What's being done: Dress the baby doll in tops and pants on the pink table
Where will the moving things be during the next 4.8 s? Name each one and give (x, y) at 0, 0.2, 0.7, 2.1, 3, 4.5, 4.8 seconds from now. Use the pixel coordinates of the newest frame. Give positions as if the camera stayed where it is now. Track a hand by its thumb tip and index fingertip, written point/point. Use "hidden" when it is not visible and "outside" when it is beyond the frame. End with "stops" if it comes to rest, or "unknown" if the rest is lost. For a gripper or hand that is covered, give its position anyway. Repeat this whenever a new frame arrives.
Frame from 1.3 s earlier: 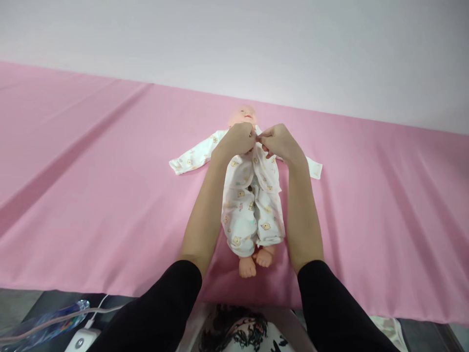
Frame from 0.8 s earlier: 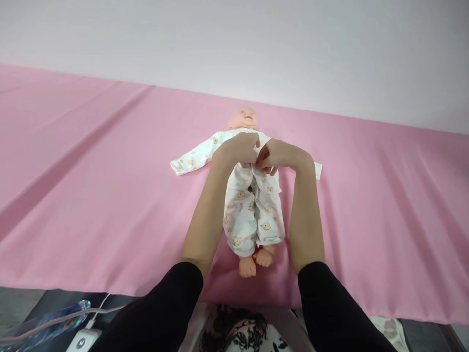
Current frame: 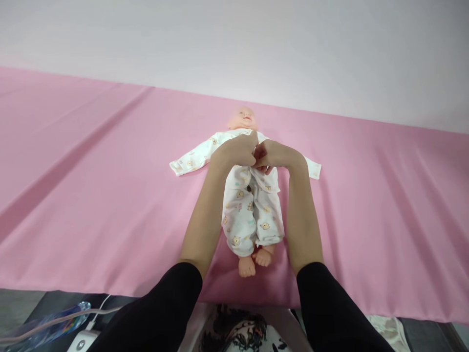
white printed baby top: (242, 140) (242, 140) (239, 140) (214, 158) stops
white printed baby pants: (252, 215) (252, 215) (252, 215) (252, 215) (254, 218) (254, 227) (254, 233)
left hand: (246, 165)/(255, 151) (247, 163)/(256, 148) (249, 153)/(260, 147) (258, 146)/(255, 142) (257, 172)/(254, 163) (257, 250)/(257, 228) (250, 274)/(260, 232)
right hand: (255, 168)/(256, 166) (255, 170)/(256, 168) (255, 162)/(260, 163) (261, 143)/(250, 144) (263, 170)/(257, 172) (264, 232)/(263, 225) (263, 260)/(263, 229)

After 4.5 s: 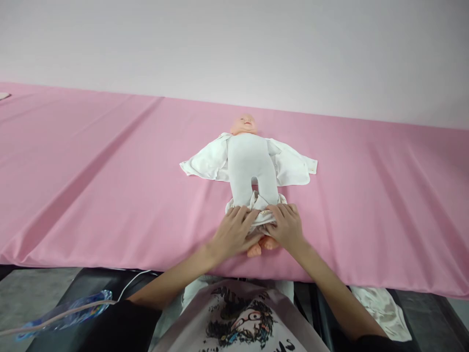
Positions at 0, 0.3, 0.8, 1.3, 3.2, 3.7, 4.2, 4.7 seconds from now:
white printed baby pants: (257, 213) (257, 217) (259, 234) (260, 243) outside outside (287, 322) (270, 317)
left hand: (260, 232)/(260, 214) (255, 252)/(262, 215) (238, 258)/(265, 231) (240, 253)/(251, 248) unknown
right hand: (265, 218)/(265, 212) (266, 241)/(264, 214) (274, 247)/(263, 233) (269, 250)/(267, 237) outside outside outside outside

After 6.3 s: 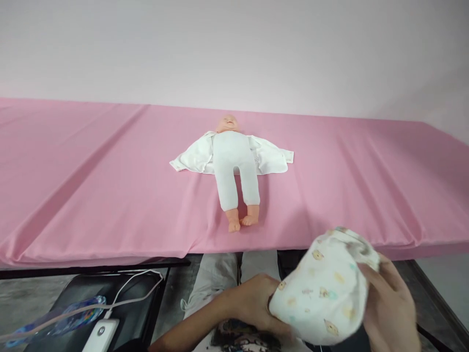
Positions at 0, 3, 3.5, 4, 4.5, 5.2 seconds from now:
white printed baby top: (205, 154) (205, 154) (205, 154) (205, 154) (199, 153) (204, 164)
left hand: outside/(285, 323) (266, 307)/(264, 296) (268, 322)/(271, 313) (250, 164)/(249, 155) (222, 143)/(225, 135) (205, 148)/(202, 141)

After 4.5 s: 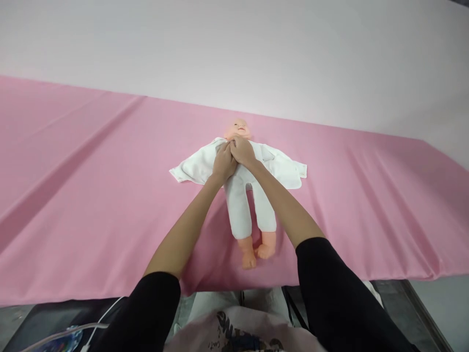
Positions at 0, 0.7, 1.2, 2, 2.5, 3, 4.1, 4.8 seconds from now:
white printed baby top: (208, 163) (211, 174) (209, 172) (210, 174) (208, 173) (208, 175) (208, 173) (282, 166)
left hand: (235, 153)/(239, 143) (214, 155)/(210, 147) (207, 163)/(196, 155) (200, 164)/(200, 162) (201, 163)/(194, 157) (187, 162)/(191, 153) (238, 157)/(233, 156) (247, 164)/(239, 161)
right hand: (234, 141)/(230, 144) (212, 151)/(213, 148) (211, 159)/(212, 149) (207, 166)/(203, 157) (202, 152)/(200, 152) (209, 154)/(202, 151) (251, 150)/(250, 146) (269, 154)/(262, 149)

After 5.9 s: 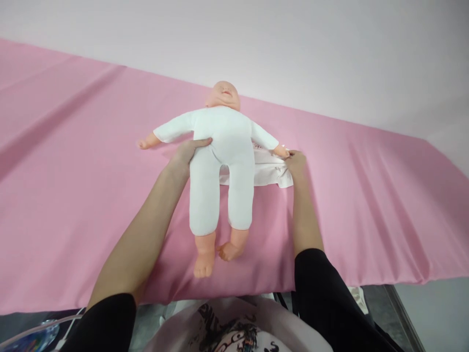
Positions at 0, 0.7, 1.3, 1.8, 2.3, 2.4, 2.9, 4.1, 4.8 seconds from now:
baby doll with white cloth body: (224, 140) (176, 98) (131, 113) (144, 127) (150, 132) stops
white printed baby top: (264, 169) (257, 166) (257, 166) (257, 166) (257, 166) (257, 166) (248, 163) outside outside
left hand: (217, 139)/(215, 139) (152, 92)/(165, 85) (114, 104)/(128, 100) (130, 116)/(137, 122) (132, 119)/(125, 116) (140, 126)/(121, 112) (223, 166)/(225, 156) outside outside

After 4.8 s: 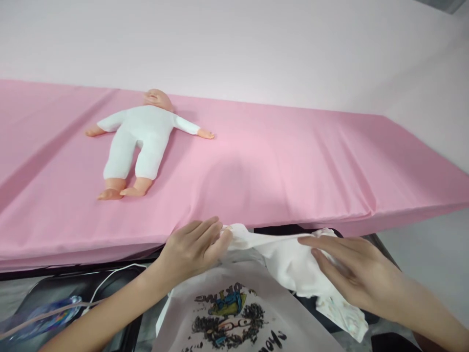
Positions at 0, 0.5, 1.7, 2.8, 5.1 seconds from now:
white printed baby top: (275, 254) (248, 227) (248, 236) (325, 270) (339, 276)
left hand: (214, 227)/(227, 235) (207, 214)/(213, 222) (233, 228)/(221, 233) (307, 326)/(309, 289) (257, 269)/(260, 255)
right hand: (324, 252)/(300, 243) (307, 233)/(284, 236) (279, 211)/(289, 230) (358, 249)/(336, 235) (355, 238)/(369, 235)

